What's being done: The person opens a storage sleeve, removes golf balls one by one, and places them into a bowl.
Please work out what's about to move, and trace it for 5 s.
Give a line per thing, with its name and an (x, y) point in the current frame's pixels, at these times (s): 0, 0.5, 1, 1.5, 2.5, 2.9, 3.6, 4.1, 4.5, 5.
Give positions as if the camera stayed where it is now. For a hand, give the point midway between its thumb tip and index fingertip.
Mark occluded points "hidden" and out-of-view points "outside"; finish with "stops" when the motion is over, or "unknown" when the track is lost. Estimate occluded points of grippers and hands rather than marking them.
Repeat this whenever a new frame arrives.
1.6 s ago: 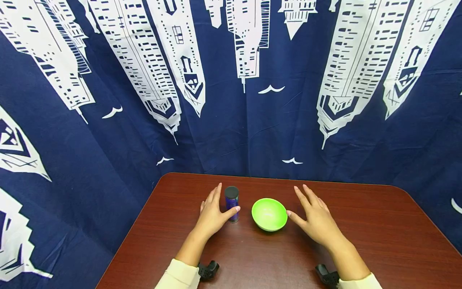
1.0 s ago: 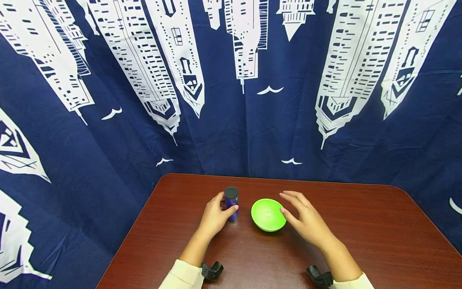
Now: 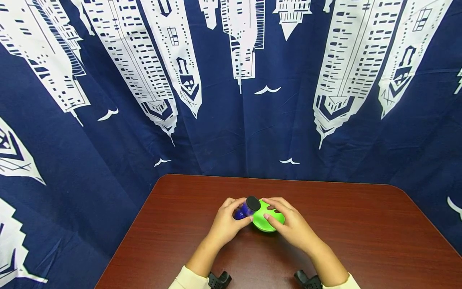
clear plastic tube: (244, 211) (247, 218) (249, 220) (248, 218) (242, 214) stops
black round cap: (253, 204) (260, 213) (262, 217) (264, 215) (283, 203) (293, 205) (294, 217) stops
blue golf ball: (248, 209) (253, 215) (254, 219) (254, 217) (246, 206) stops
left hand: (255, 209) (260, 215) (261, 219) (261, 218) (253, 207) (249, 207) stops
right hand: (268, 208) (263, 213) (264, 218) (266, 215) (285, 202) (296, 203) (296, 217) (296, 219) (296, 213) (294, 202)

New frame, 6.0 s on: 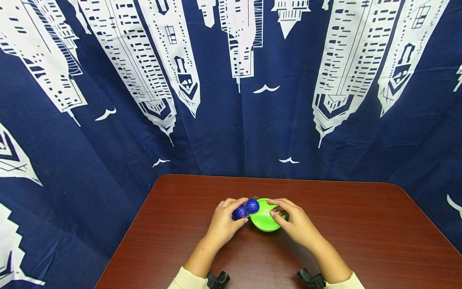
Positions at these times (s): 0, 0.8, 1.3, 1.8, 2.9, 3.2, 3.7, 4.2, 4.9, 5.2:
blue golf ball: (252, 206) (256, 209) (256, 207) (255, 208) (263, 208) (264, 208) (265, 207) (270, 203) (265, 212) (263, 215)
blue golf ball: (241, 212) (244, 212) (243, 207) (243, 206) (249, 208) (249, 207) (247, 208) (241, 208) stops

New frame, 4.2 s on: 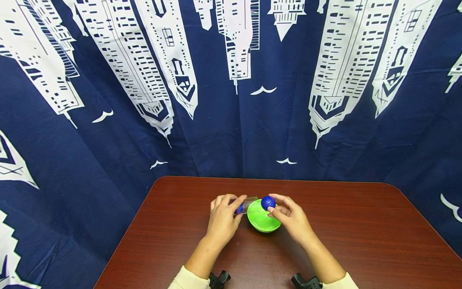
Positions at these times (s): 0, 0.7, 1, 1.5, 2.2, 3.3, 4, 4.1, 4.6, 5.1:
blue golf ball: (268, 203) (263, 212) (261, 215) (260, 216) stops
right hand: (275, 202) (267, 212) (264, 214) (264, 216) (263, 217) (269, 206) (266, 206) stops

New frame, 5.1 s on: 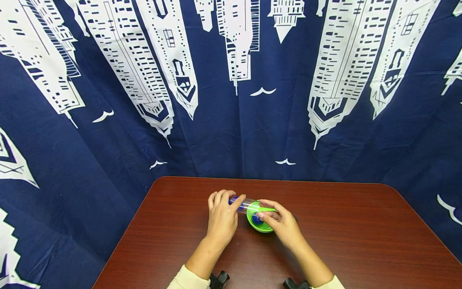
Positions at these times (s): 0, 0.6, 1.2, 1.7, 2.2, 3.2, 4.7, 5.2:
blue golf ball: (242, 206) (247, 205) (258, 209) (260, 207) (263, 206) (270, 212) (268, 220) (268, 220)
blue golf ball: (232, 201) (234, 199) (245, 205) (245, 205) (230, 202) (231, 210) stops
right hand: (265, 208) (265, 208) (265, 208) (267, 207) (270, 206) (273, 212) (274, 221) (274, 221)

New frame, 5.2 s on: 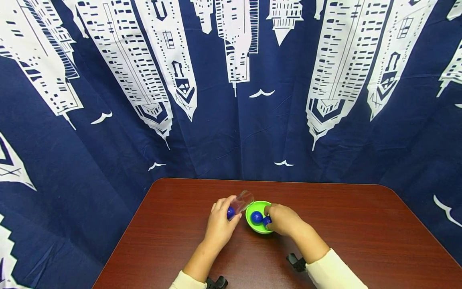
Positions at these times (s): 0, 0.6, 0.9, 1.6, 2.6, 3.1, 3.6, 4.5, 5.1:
blue golf ball: (231, 213) (230, 211) (230, 210) (227, 201) (231, 201) (247, 206) (259, 210) (260, 209) (266, 205)
right hand: (273, 222) (270, 211) (269, 205) (268, 205) (265, 209) (265, 209) (265, 209) (267, 208) (271, 204)

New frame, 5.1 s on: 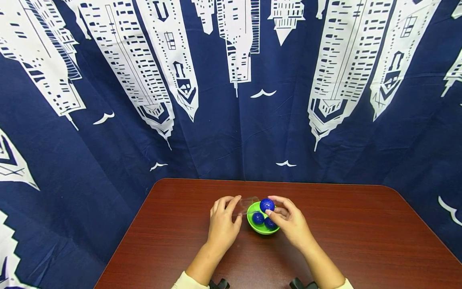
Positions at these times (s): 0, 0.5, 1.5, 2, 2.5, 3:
clear plastic tube: (243, 206) (241, 205) (235, 206) (232, 207) (233, 209) (233, 211)
blue golf ball: (267, 206) (265, 213) (261, 222) (259, 226) stops
right hand: (272, 205) (269, 212) (263, 222) stops

